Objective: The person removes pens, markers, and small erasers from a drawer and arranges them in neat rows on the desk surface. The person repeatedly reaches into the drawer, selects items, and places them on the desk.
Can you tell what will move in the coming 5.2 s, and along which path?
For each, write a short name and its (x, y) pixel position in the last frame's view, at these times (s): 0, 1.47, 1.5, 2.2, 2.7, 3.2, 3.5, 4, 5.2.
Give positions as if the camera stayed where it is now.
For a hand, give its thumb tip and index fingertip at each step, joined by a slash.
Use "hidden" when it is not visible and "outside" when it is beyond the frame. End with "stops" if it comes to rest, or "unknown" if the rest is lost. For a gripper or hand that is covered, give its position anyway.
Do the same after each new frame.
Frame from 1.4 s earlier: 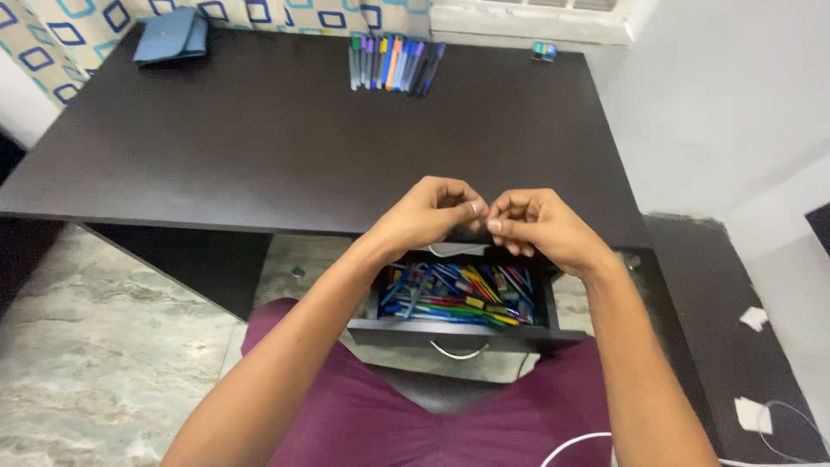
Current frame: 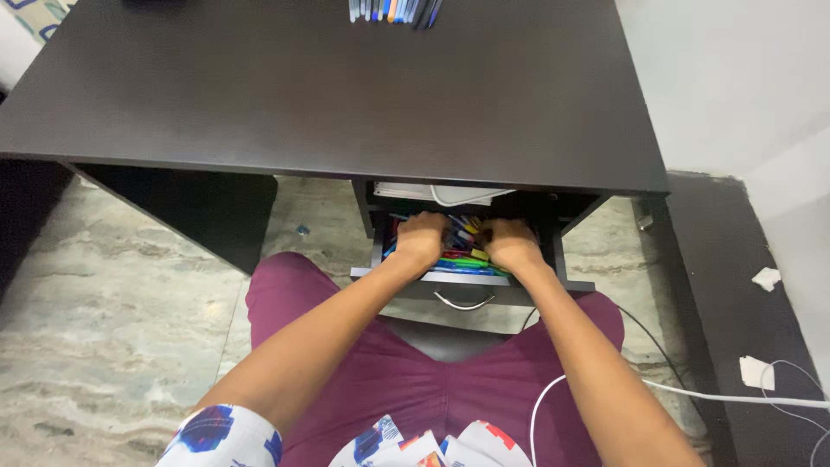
light blue pen with yellow cap: hidden (511, 221) (510, 222) (528, 113) (464, 49) (445, 2) (437, 5) stops
white eraser with pink end: hidden hidden hidden (386, 69) outside outside outside outside outside
left hand: (438, 238)/(447, 230) (460, 240)/(460, 228) (463, 239)/(461, 228) (396, 70)/(387, 74) outside/(333, 2) outside outside outside outside
right hand: (478, 238)/(482, 231) (529, 225)/(529, 214) (530, 225)/(529, 213) (567, 83)/(567, 66) (476, 16)/(481, 8) outside outside outside outside

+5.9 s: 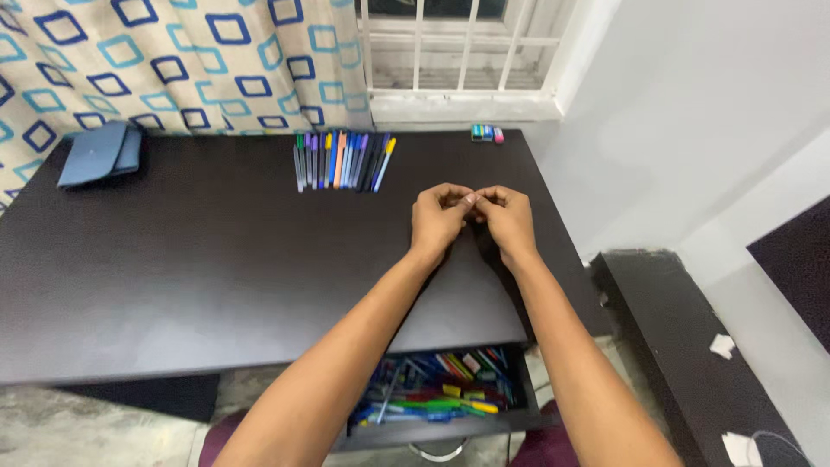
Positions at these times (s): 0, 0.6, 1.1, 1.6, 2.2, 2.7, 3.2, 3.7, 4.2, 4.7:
red and white eraser: hidden hidden hidden hidden (472, 355) (489, 301) (477, 236) (479, 188) (483, 154) (486, 141)
white eraser with green end: hidden hidden hidden hidden hidden (528, 319) (520, 244) (505, 221) (510, 159) (506, 142)
left hand: (472, 197)/(473, 197) (462, 383)/(470, 381) (441, 361)/(449, 350) (452, 363)/(457, 346) (476, 361)/(473, 351) (487, 310)/(484, 304) (476, 244)/(470, 235) (477, 198)/(472, 189) (488, 165)/(476, 164) (493, 149)/(481, 151)
right hand: (475, 196)/(471, 197) (505, 376)/(494, 373) (498, 357)/(480, 340) (492, 358)/(479, 345) (487, 379)/(466, 349) (521, 332)/(515, 293) (518, 250)/(523, 236) (503, 228)/(510, 212) (513, 161)/(517, 157) (509, 144)/(512, 139)

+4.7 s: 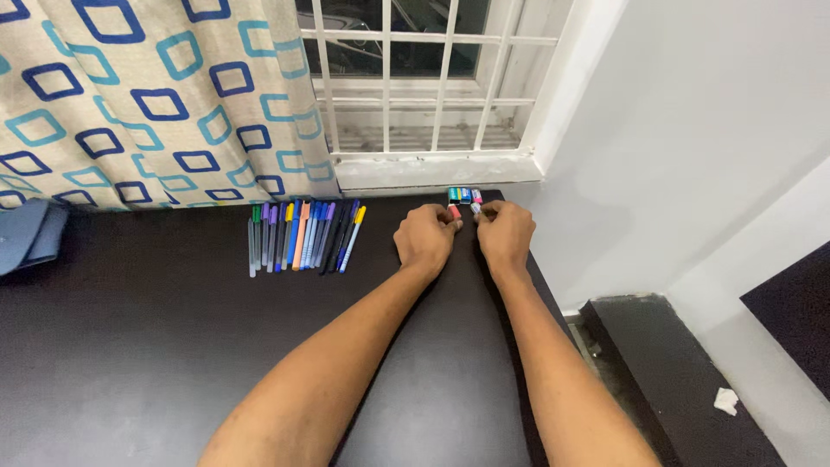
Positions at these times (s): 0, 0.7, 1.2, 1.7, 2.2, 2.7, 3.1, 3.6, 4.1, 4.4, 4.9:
left hand: (461, 223)/(449, 223) (461, 242)/(458, 236) (451, 380)/(449, 367) outside outside/(415, 461) outside/(429, 461) outside outside outside outside outside
right hand: (479, 214)/(482, 209) (484, 241)/(486, 227) (455, 353)/(450, 344) outside (474, 465)/(478, 430) outside/(472, 457) outside/(467, 466) outside outside outside outside

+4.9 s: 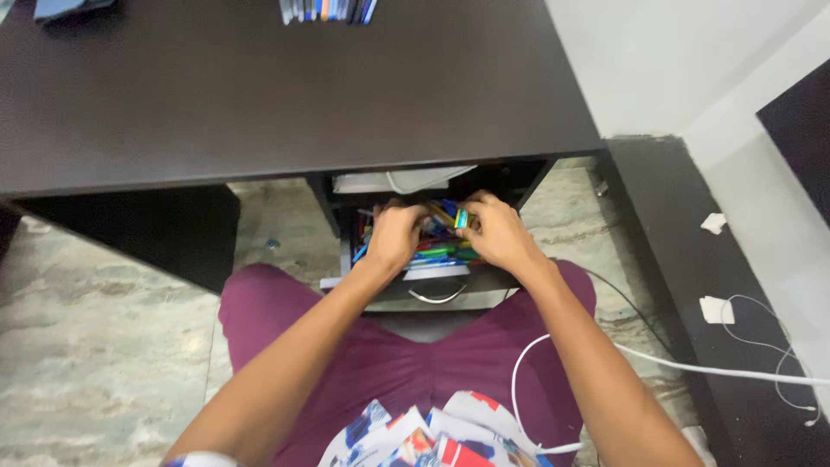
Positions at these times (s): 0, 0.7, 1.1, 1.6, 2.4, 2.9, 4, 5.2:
white eraser with green end: hidden (457, 68) (457, 9) outside stops
eraser in multicolored striped sleeve: (462, 219) (501, 76) (496, 17) (487, 0) outside stops
left hand: (419, 222)/(426, 218) (451, 54)/(448, 54) outside outside (452, 38)/(454, 36) (453, 153)/(455, 149) (430, 250)/(430, 237) (428, 245)/(428, 239)
right hand: (456, 232)/(458, 205) (493, 84)/(507, 61) (487, 22)/outside (484, 4)/outside (463, 35)/(468, 38) (466, 143)/(471, 151) (481, 239)/(479, 231) (494, 210)/(489, 208)

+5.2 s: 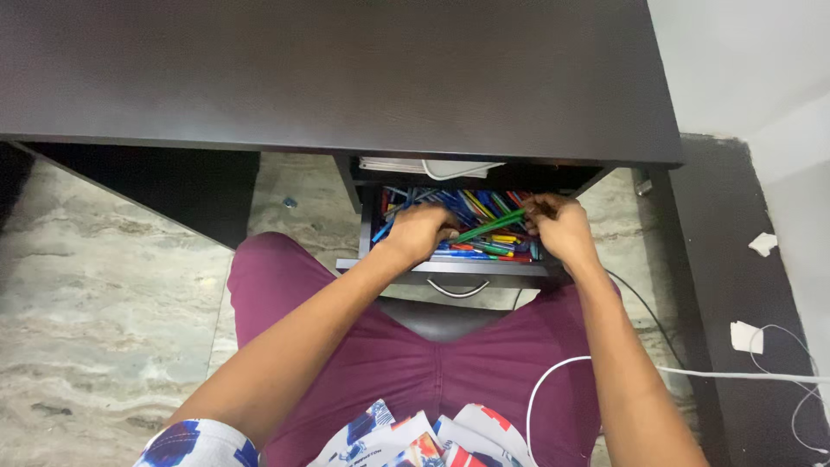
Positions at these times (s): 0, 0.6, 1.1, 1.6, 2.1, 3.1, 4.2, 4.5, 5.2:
gray pen with dark green cap: (482, 230) (487, 223) (466, 198) (437, 105) outside outside outside stops
bright green pen: (493, 224) (505, 219) (514, 203) (518, 134) outside outside outside stops
left hand: (455, 236)/(456, 229) (470, 236)/(468, 226) (456, 212)/(457, 204) (429, 113)/(430, 124) outside outside outside (450, 36)/(449, 36) (493, 232)/(492, 227)
right hand: (531, 208)/(526, 204) (540, 202)/(533, 203) (563, 184)/(551, 188) (594, 107)/(577, 116) (483, 1)/(484, 4) outside outside/(442, 1) (459, 32)/(457, 52) (519, 225)/(521, 236)

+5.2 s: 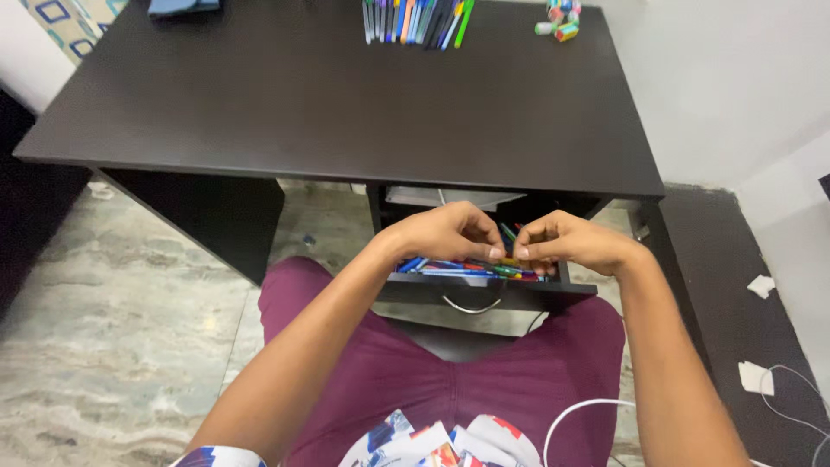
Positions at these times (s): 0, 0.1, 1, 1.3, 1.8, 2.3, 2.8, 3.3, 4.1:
light blue pen with blue cap: hidden hidden hidden hidden hidden (474, 224) (397, 134) (332, 58) (348, 8)
light blue pen with blue cap: hidden hidden hidden (466, 266) (478, 262) (480, 245) (516, 135) (463, 83) (465, 28)
left hand: (501, 259)/(499, 255) (486, 257)/(487, 250) (450, 270)/(445, 256) (453, 281)/(448, 259) (455, 275)/(454, 263) (482, 237)/(470, 222) (417, 98)/(422, 109) (332, 44)/(337, 70) (357, 7)/(343, 22)
right hand: (522, 255)/(524, 266) (515, 258)/(514, 265) (475, 277)/(476, 264) (483, 271)/(482, 264) (497, 258)/(492, 253) (501, 239)/(498, 229) (555, 120)/(540, 116) (479, 70)/(495, 53) (465, 25)/(477, 21)

